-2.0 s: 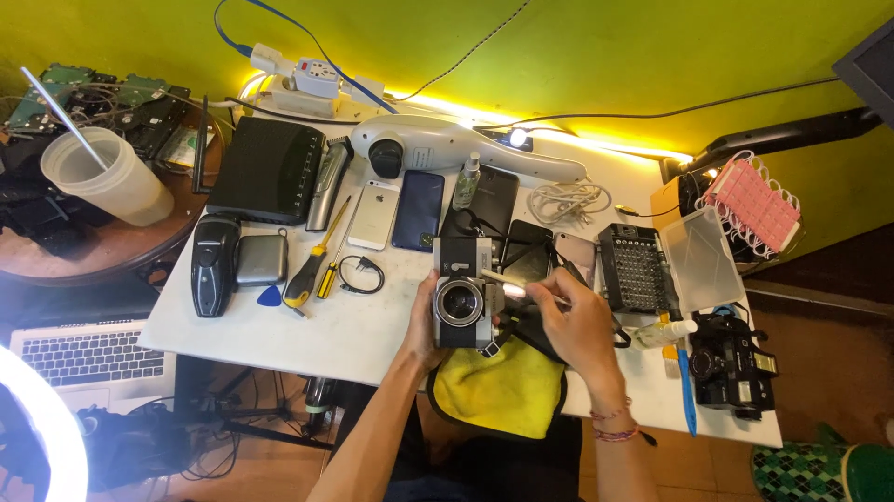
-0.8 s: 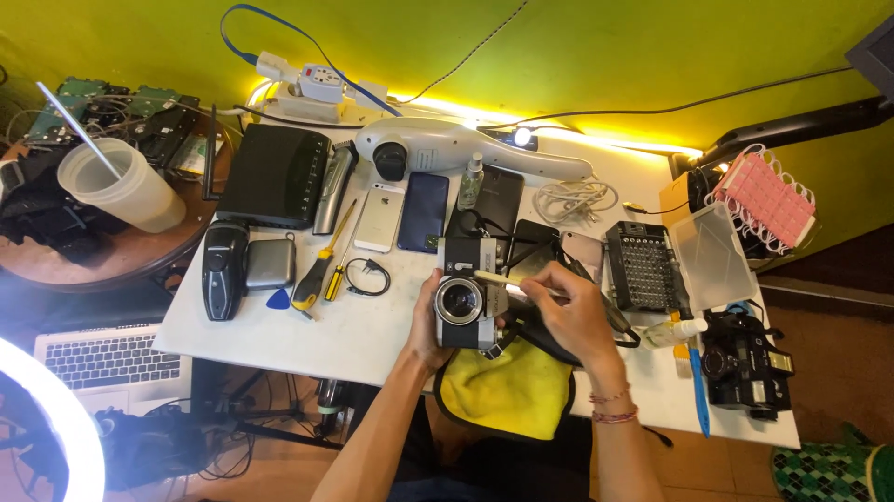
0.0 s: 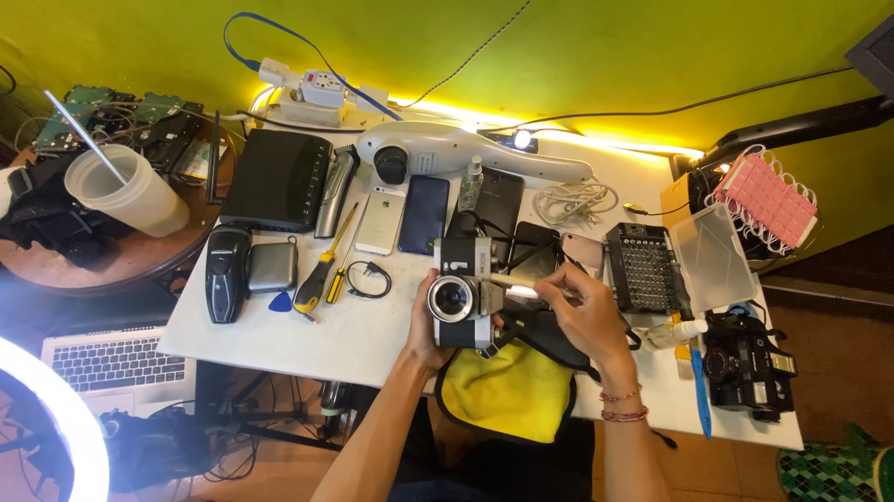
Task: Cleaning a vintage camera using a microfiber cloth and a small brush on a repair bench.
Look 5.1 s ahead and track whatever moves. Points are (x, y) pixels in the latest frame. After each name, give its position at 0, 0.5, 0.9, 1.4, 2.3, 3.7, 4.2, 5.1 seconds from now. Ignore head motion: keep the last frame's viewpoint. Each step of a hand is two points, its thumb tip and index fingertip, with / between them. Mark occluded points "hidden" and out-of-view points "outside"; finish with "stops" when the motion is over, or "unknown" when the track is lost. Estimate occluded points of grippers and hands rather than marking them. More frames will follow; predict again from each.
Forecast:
silver and black vintage camera: (462, 293) (430, 277) (427, 278) (435, 270) (446, 268) (453, 274) stops
white toothbrush: (513, 282) (483, 292) (462, 281) (476, 284) (482, 277) (498, 303) (498, 324) (469, 312)
left hand: (435, 262)/(487, 283) (411, 264)/(454, 262) (407, 265)/(444, 261) (402, 267)/(447, 252) (412, 259)/(449, 253) (422, 260)/(459, 259) (425, 259)/(463, 258) (427, 261)/(468, 265)
right hand: (535, 284)/(540, 292) (502, 292)/(507, 297) (500, 300)/(472, 270) (523, 328)/(492, 275) (505, 309)/(486, 271) (506, 323)/(495, 296) (507, 349)/(500, 319) (490, 339)/(475, 314)

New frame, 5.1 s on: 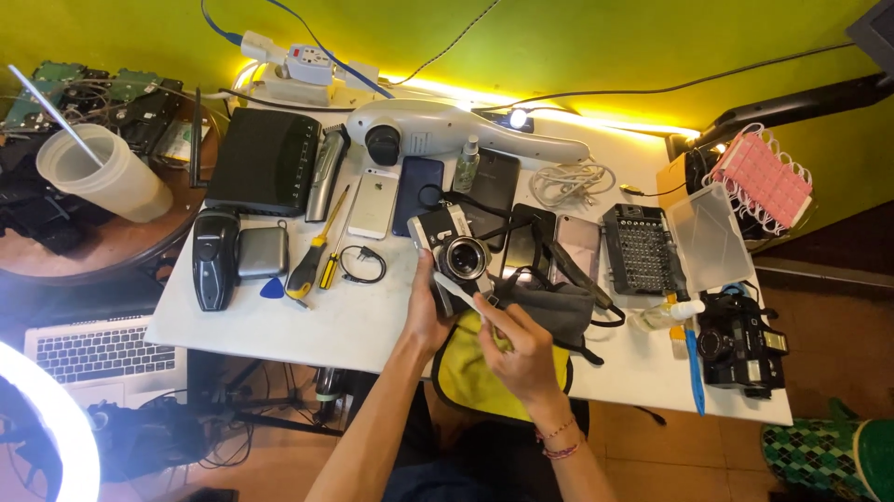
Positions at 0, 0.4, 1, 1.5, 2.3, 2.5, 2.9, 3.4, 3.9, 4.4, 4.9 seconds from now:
silver and black vintage camera: (451, 258) (454, 258) (449, 258) (459, 266) (471, 266) (473, 267) (474, 268) (473, 264) stops
white toothbrush: (465, 297) (468, 305) (470, 307) (487, 309) (491, 306) (502, 304) (503, 306) (504, 300) (498, 307) (512, 319) (505, 304)
left hand: (421, 247)/(463, 250) (427, 252)/(453, 242) (434, 260)/(439, 239) (464, 273)/(430, 232) (464, 273)/(436, 230) (469, 274)/(436, 233) (471, 274)/(436, 233) (469, 272)/(436, 233) (466, 266)/(434, 233) (467, 261)/(433, 231) (468, 258)/(427, 229)
right hand: (487, 325)/(472, 299) (488, 334)/(480, 306) (486, 336)/(481, 309) (500, 341)/(497, 314) (508, 339)/(505, 309) (518, 340)/(515, 313) (516, 341)/(514, 314) (520, 338)/(515, 307) (512, 338)/(514, 316) (532, 344)/(532, 322) (522, 329)/(514, 306)

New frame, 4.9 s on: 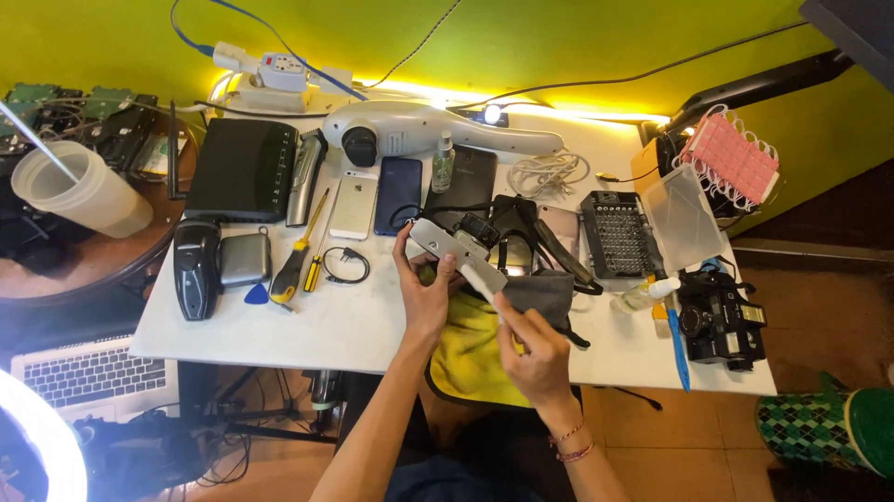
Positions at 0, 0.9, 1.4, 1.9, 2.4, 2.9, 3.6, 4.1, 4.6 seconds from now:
silver and black vintage camera: (458, 254) (456, 245) (456, 244) (460, 255) (456, 255) (444, 245) (452, 234) (463, 232) (459, 234)
white toothbrush: (487, 294) (467, 252) (459, 236) (491, 268) (509, 261) (631, 274) (685, 302) (683, 295) (642, 287)
small clear spray bottle with white nozzle: (647, 294) (647, 294) (647, 294) (647, 294) (647, 294) (647, 294) (655, 290) (649, 294) (605, 294)
left hand: (449, 251)/(408, 226) (461, 262)/(404, 222) (460, 262)/(408, 223) (460, 262)/(405, 222) (455, 263)/(406, 222) (452, 257)/(396, 228) (458, 242)/(410, 216) (475, 241)/(417, 231) (589, 311)/(604, 273)
right hand: (505, 317)/(496, 295) (488, 279)/(470, 259) (479, 264)/(463, 241) (510, 292)/(497, 270) (529, 283)/(517, 263) (606, 280)/(611, 270) (642, 290)/(671, 290) (648, 282)/(666, 283) (586, 280)/(610, 286)

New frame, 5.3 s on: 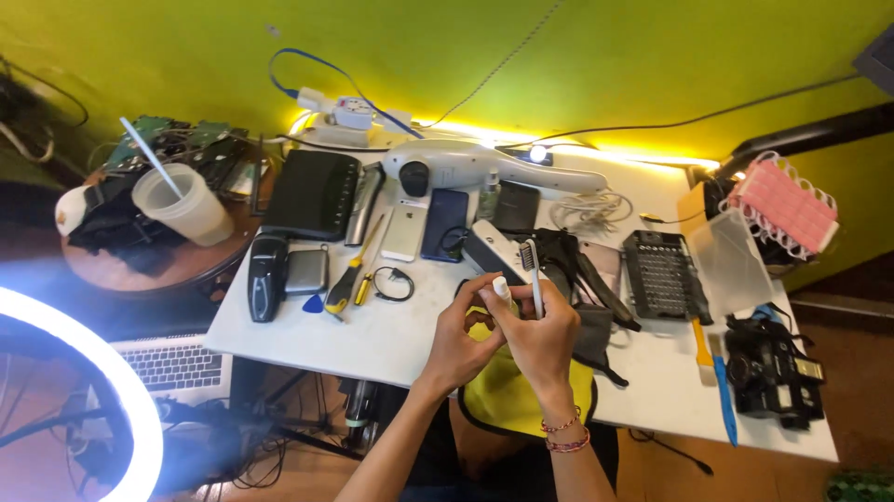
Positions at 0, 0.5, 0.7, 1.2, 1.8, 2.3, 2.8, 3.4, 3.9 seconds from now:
silver and black vintage camera: (499, 254) (499, 254) (499, 254) (499, 254) (499, 254) (499, 254) (499, 254) (509, 265) (517, 265)
white toothbrush: (535, 279) (539, 291) (540, 295) (546, 308) (544, 309) (550, 310) (565, 312) (567, 275) (583, 281)
small clear spray bottle with white nozzle: (499, 296) (461, 330) (470, 334) (481, 300) (470, 295) (481, 302) (499, 312) (467, 274) (441, 274)
left hand: (514, 321)/(500, 275) (466, 310)/(477, 293) (464, 305)/(489, 311) (482, 275)/(497, 329) (468, 266)/(489, 315) (483, 277)/(498, 327) (505, 290)/(510, 342) (468, 272)/(475, 263) (455, 266)/(436, 235)
right hand: (488, 296)/(510, 296) (508, 300)/(507, 313) (512, 305)/(509, 318) (518, 315)/(515, 329) (516, 318)/(513, 331) (522, 317)/(518, 331) (537, 314)/(534, 332) (517, 288)/(548, 300) (535, 287)/(565, 309)

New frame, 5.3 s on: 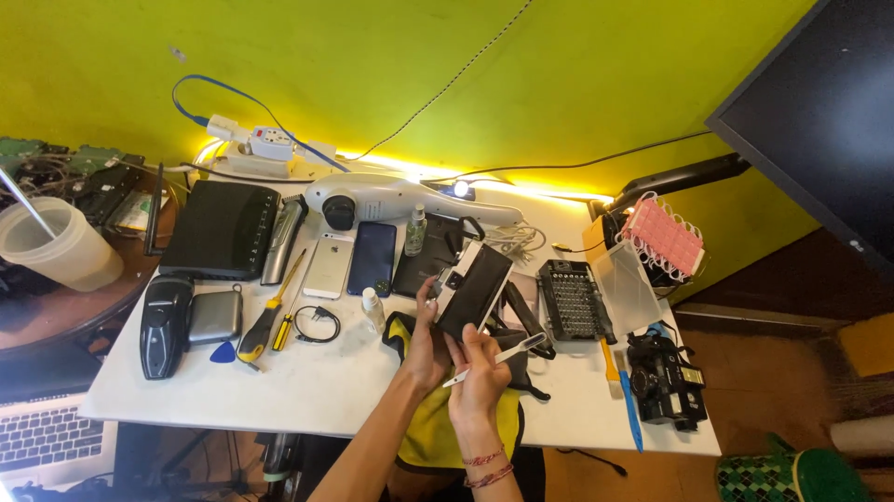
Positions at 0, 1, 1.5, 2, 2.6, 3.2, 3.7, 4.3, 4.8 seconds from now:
white toothbrush: (499, 357) (489, 312) (502, 302) (501, 302) (468, 306) (453, 318) (473, 301) (497, 288) (513, 285)
left hand: (435, 300)/(435, 280) (415, 291)/(426, 272) (418, 292)/(427, 271) (418, 295)/(427, 274) (420, 297)/(427, 276) (421, 301)/(430, 280) (423, 298)/(432, 274) (425, 300)/(433, 273) (428, 305)/(438, 275)
right hand: (468, 328)/(468, 344) (493, 338)/(484, 323) (504, 324)/(496, 310) (507, 329)/(499, 309) (473, 325)/(461, 311) (473, 334)/(460, 328) (484, 321)/(471, 305) (496, 302)/(490, 284) (511, 294)/(508, 275)

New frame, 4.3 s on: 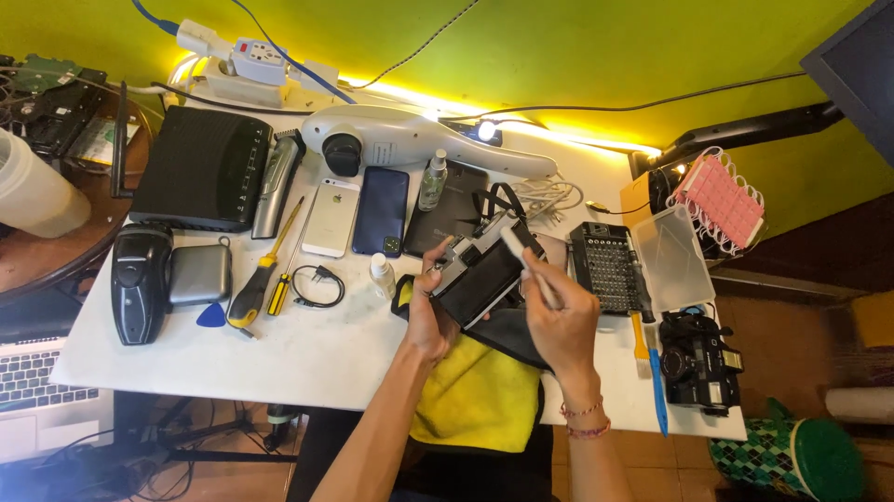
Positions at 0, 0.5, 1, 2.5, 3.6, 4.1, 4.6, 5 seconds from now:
white toothbrush: (527, 262) (546, 259) (538, 260) (551, 248) (560, 269) (530, 293) (504, 293) (498, 310)
right hand: (524, 278)/(518, 257) (542, 269)/(540, 247) (531, 279)/(527, 262) (552, 262)/(550, 242) (560, 284)/(561, 262) (531, 316)/(528, 299) (514, 318)/(506, 300) (510, 330)/(504, 307)

